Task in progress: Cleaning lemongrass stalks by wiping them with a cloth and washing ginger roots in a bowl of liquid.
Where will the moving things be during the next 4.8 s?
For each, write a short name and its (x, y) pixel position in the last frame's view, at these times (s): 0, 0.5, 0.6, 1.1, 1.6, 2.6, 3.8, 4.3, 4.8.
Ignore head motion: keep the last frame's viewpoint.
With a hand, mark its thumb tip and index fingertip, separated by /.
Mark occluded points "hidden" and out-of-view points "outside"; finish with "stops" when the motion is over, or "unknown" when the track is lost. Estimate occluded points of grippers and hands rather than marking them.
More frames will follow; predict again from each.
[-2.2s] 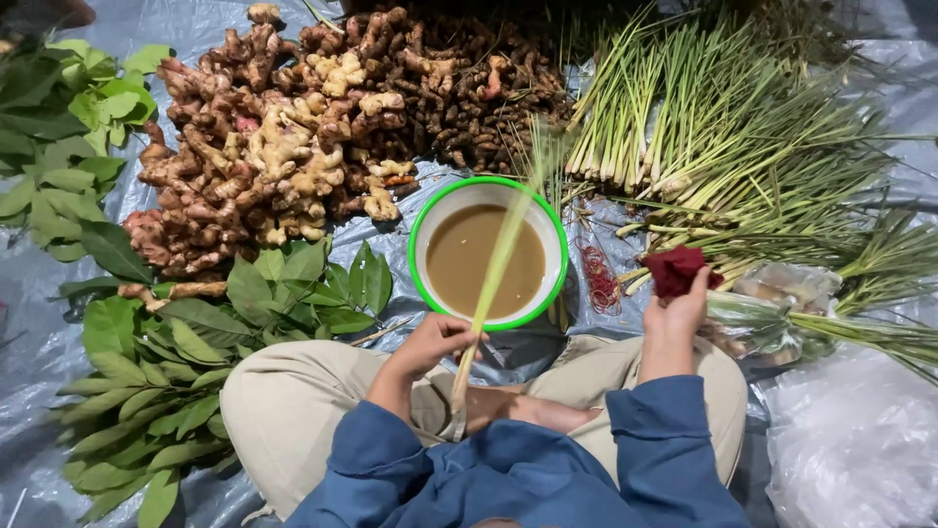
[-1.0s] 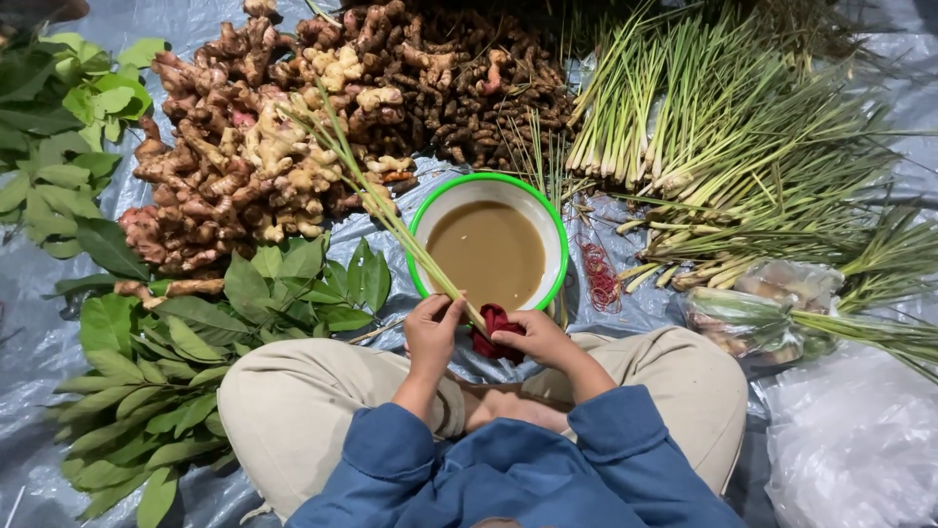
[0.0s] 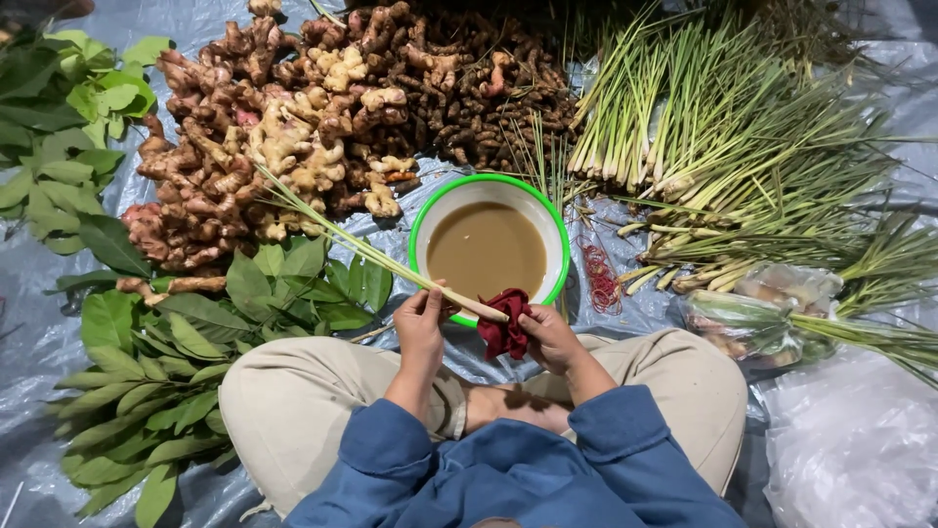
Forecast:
dark red cloth: (506, 324) (511, 326) (510, 327) (632, 271) (645, 270) (643, 275) (640, 276) (660, 275) (645, 272)
lemongrass stalk: (375, 254) (376, 249) (385, 246) (545, 231) (607, 224) (549, 240) stops
left hand: (436, 288)/(441, 281) (443, 290)/(450, 283) (445, 291)/(452, 284) (556, 314)/(547, 308) (577, 298)/(577, 295) (559, 281)/(558, 286) (570, 292)/(564, 280) (587, 213)/(593, 209) (588, 205)/(594, 198)
right hand: (518, 313)/(513, 321) (510, 321)/(518, 326) (512, 324)/(517, 327) (647, 260)/(646, 257) (661, 265)/(660, 260) (657, 269)/(656, 262) (654, 269)/(653, 263) (676, 268)/(673, 265) (662, 267)/(661, 261)

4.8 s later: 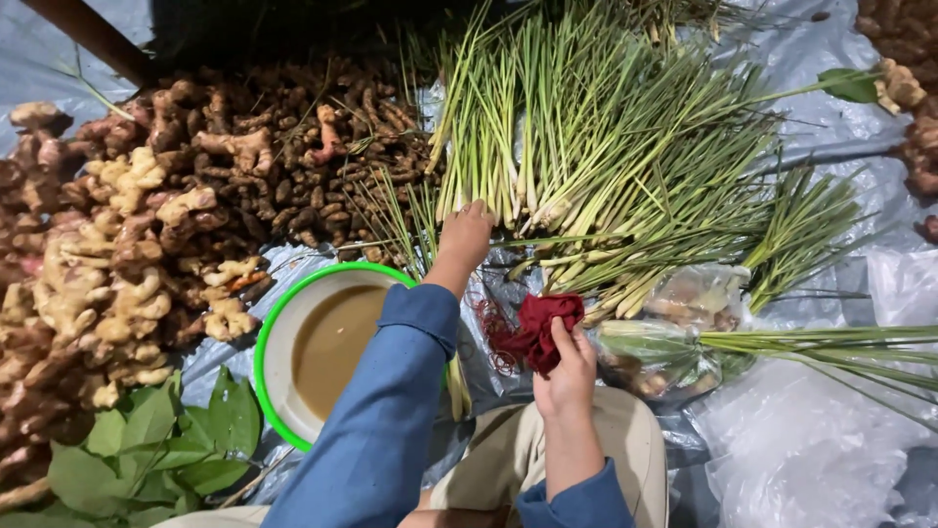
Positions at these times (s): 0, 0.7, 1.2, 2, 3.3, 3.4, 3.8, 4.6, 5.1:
dark red cloth: (542, 329) (537, 333) (543, 335) (506, 364) (394, 459) (390, 465) (402, 452) (419, 425) (431, 407)
lemongrass stalk: hidden hidden (496, 129) (365, 268) (382, 339) (384, 340) (391, 336) (421, 339) (437, 333)
left hand: (482, 235)/(488, 223) (517, 226)/(524, 196) (495, 194)/(490, 211) (402, 405)/(401, 375) (406, 479)/(388, 432) (408, 481)/(392, 435) (402, 481)/(380, 422) (412, 493)/(388, 418) (411, 502)/(389, 417)
right hand: (559, 320)/(558, 310) (556, 327)/(548, 316) (557, 328)/(550, 317) (534, 340)/(513, 348) (382, 461)/(395, 469) (374, 470)/(389, 475) (392, 443)/(404, 451) (415, 405)/(423, 415) (433, 389)/(438, 397)

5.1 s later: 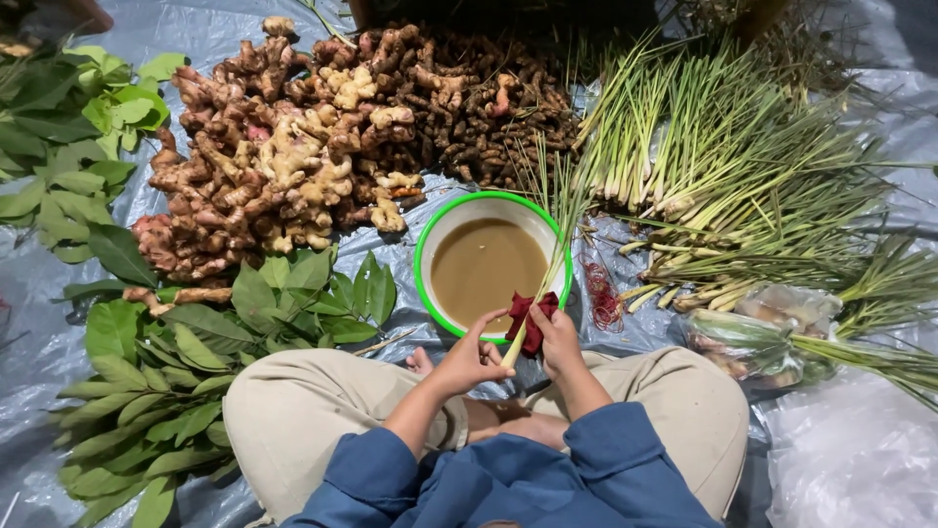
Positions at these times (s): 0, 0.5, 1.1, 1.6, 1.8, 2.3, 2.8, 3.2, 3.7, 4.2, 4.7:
dark red cloth: (531, 320) (536, 315) (511, 325) (507, 330) (512, 327) (522, 321) (505, 327) (502, 331) (506, 330) (512, 326) (521, 322)
lemongrass stalk: (558, 255) (561, 259) (530, 270) (530, 269) (537, 264) (550, 262) (523, 259) (526, 262) (533, 264) (542, 266) (549, 271)
left hand: (511, 377)/(504, 311) (507, 378)/(506, 338) (495, 340)/(500, 355) (498, 338)/(499, 358) (492, 338)/(499, 352) (477, 326)/(481, 323) (496, 346)/(497, 345) (496, 349)/(494, 351) (499, 350)/(493, 354) stops
right hand: (537, 305)/(538, 314) (542, 298)/(542, 303) (515, 313)/(516, 322) (505, 320)/(507, 329) (515, 313)/(513, 317) (526, 308)/(523, 313) (503, 320)/(505, 332) (501, 330)/(499, 335) (509, 324)/(507, 327) (517, 316)/(514, 319) (527, 311)/(523, 311)

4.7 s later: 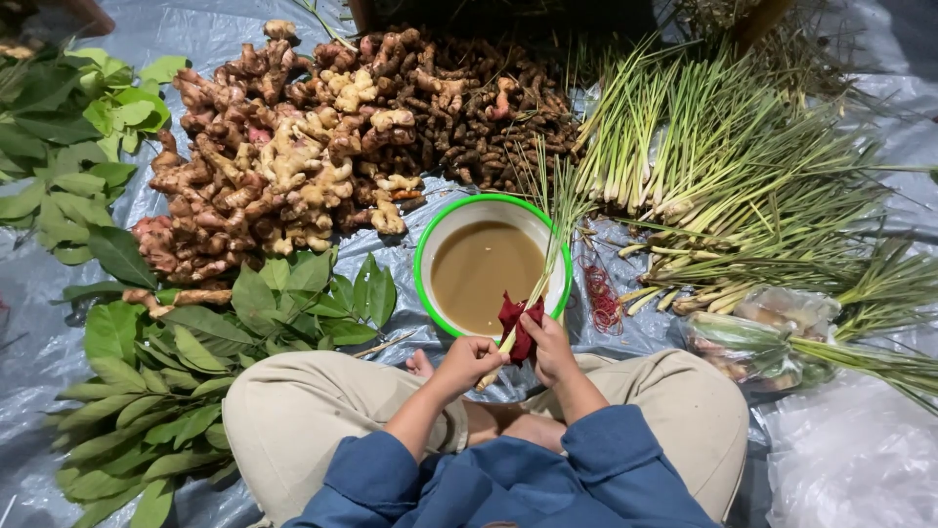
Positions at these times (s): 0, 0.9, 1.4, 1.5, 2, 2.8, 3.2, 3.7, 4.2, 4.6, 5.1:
dark red cloth: (520, 324) (525, 322) (528, 319) (530, 319) (533, 316) (540, 313) (521, 323) (507, 330) (516, 327) (522, 323) (527, 320)
lemongrass stalk: (548, 273) (550, 278) (552, 278) (553, 278) (553, 282) (555, 285) (533, 295) (518, 310) (522, 312) (525, 312) (526, 323)
left hand: (504, 356)/(495, 362) (505, 360)/(496, 366) (506, 362)/(498, 366) (506, 364)/(498, 368) (506, 365)/(498, 370) (507, 371)/(499, 375) (504, 354)/(502, 365) (499, 352)/(496, 370) (502, 360)/(499, 376) (501, 366)/(500, 379) (502, 373)/(500, 386)
right hand: (527, 313)/(522, 313) (532, 310)/(528, 311) (535, 307)/(532, 308) (536, 306)/(532, 308) (540, 303)/(537, 305) (549, 300)/(545, 303) (527, 310)/(525, 314) (508, 319)/(507, 326) (522, 313)/(521, 320) (528, 308)/(525, 316) (534, 305)/(529, 307)

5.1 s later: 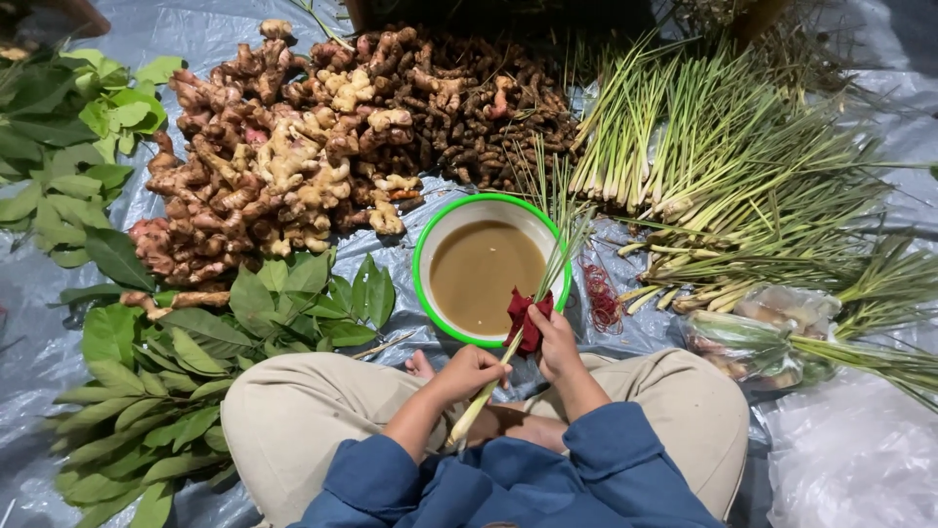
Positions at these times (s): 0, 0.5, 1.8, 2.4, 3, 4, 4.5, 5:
dark red cloth: (528, 320) (512, 329) (544, 313) (556, 307) (573, 299) (597, 293) (602, 291) (606, 291)
lemongrass stalk: (526, 323) (506, 341) (518, 352) (522, 356) (524, 364) (524, 384) stops
left hand: (503, 373)/(501, 386) (504, 355)/(502, 371) (509, 371)/(509, 384) (516, 375)/(514, 390) (519, 380)/(519, 395) (523, 395)/(522, 410) stops
right hand: (534, 304)/(530, 306) (518, 316)/(516, 323) (555, 299)/(549, 301) (569, 290)/(563, 293) (587, 285)/(581, 287) (618, 275)/(611, 283) (624, 273)/(614, 281) (629, 274)/(619, 277)

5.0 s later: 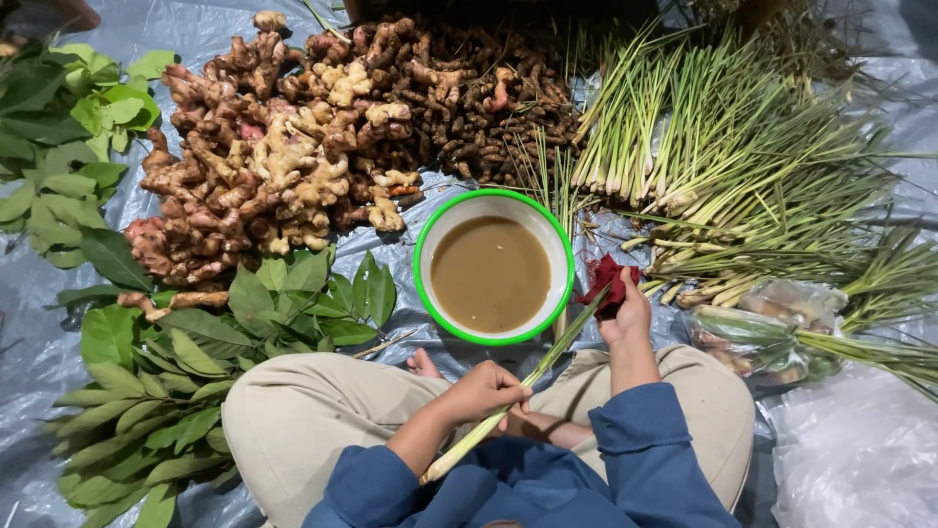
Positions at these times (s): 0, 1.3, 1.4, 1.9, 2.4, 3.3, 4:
dark red cloth: (607, 286) (509, 332) (504, 335) (498, 337) (504, 339) (498, 337) (506, 341)
lemongrass stalk: (528, 380) (491, 335) (495, 336) (496, 336) (500, 339) (498, 336) (506, 336)
left hand: (524, 395)/(523, 410) (493, 347)/(496, 361) (496, 350)/(498, 367) (494, 354)/(494, 371) (499, 359)/(496, 376) stops
right hand: (630, 269)/(620, 273) (535, 315)/(515, 321) (529, 322)/(508, 327) (512, 333)/(497, 331) (497, 339)/(516, 318) (503, 334)/(503, 323) (508, 324)/(510, 328)

